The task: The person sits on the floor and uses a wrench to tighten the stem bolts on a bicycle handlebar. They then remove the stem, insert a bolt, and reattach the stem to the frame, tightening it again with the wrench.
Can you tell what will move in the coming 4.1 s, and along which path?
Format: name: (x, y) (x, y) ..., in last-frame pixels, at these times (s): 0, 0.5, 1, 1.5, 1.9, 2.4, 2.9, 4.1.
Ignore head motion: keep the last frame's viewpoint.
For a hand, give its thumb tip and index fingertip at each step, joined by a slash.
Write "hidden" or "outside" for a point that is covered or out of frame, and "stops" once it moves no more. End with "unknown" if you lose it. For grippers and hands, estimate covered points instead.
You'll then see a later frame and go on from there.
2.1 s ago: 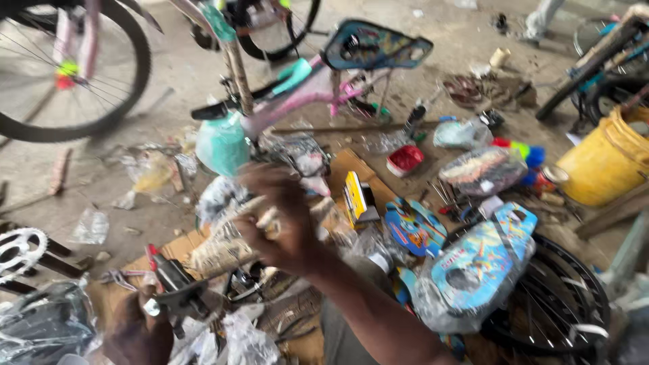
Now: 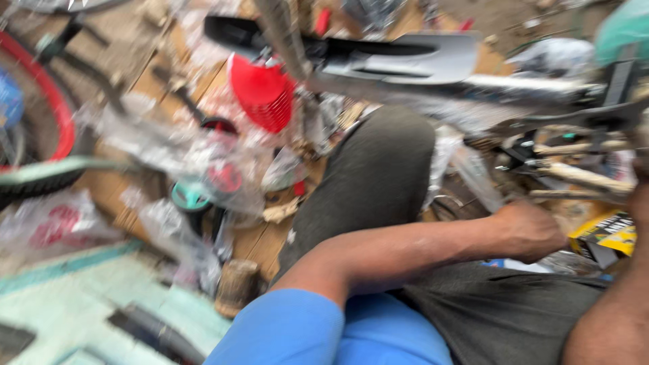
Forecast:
wrapped bicycle frame with fork and mudguard: (487, 93) (448, 134) (465, 125) (450, 202) (451, 193) (456, 119) (490, 127) (552, 121)
red-handled slip-joint pliers: hidden (455, 33) (455, 33) (455, 33) (442, 54) (427, 154) (543, 344) outside
left hand: (541, 242)/(538, 241) (487, 228)/(502, 225) (416, 146)/(410, 144) (427, 78)/(418, 72) (417, 90)/(414, 94) (426, 190)/(423, 193) (394, 304)/(393, 303) outside
right hand: (626, 168)/(637, 165) (594, 255)/(597, 245) (601, 212)/(633, 207) (611, 290)/(608, 260) (611, 289)/(611, 261) (610, 223)/(617, 220) (626, 240)/(622, 209) (635, 231)/(614, 212)

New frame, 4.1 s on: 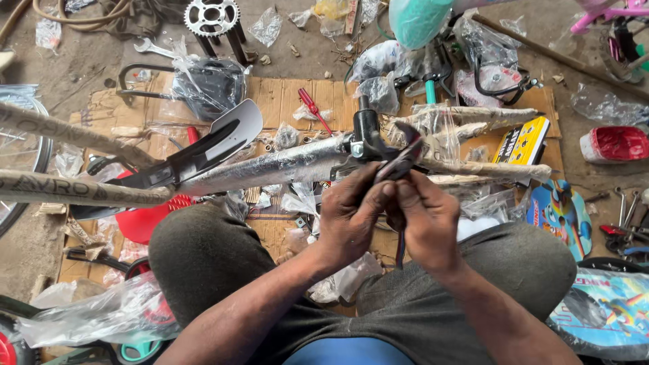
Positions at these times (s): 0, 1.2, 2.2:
wrapped bicycle frame with fork and mudguard: (289, 162) (287, 170) (301, 167)
red-handled slip-joint pliers: (399, 172) (377, 209) (439, 62)
left hand: (387, 189)/(388, 173) (372, 198)/(373, 182) (371, 101)/(369, 120)
right hand: (404, 189)/(390, 182) (353, 282)/(353, 272) (540, 10)/(491, 17)

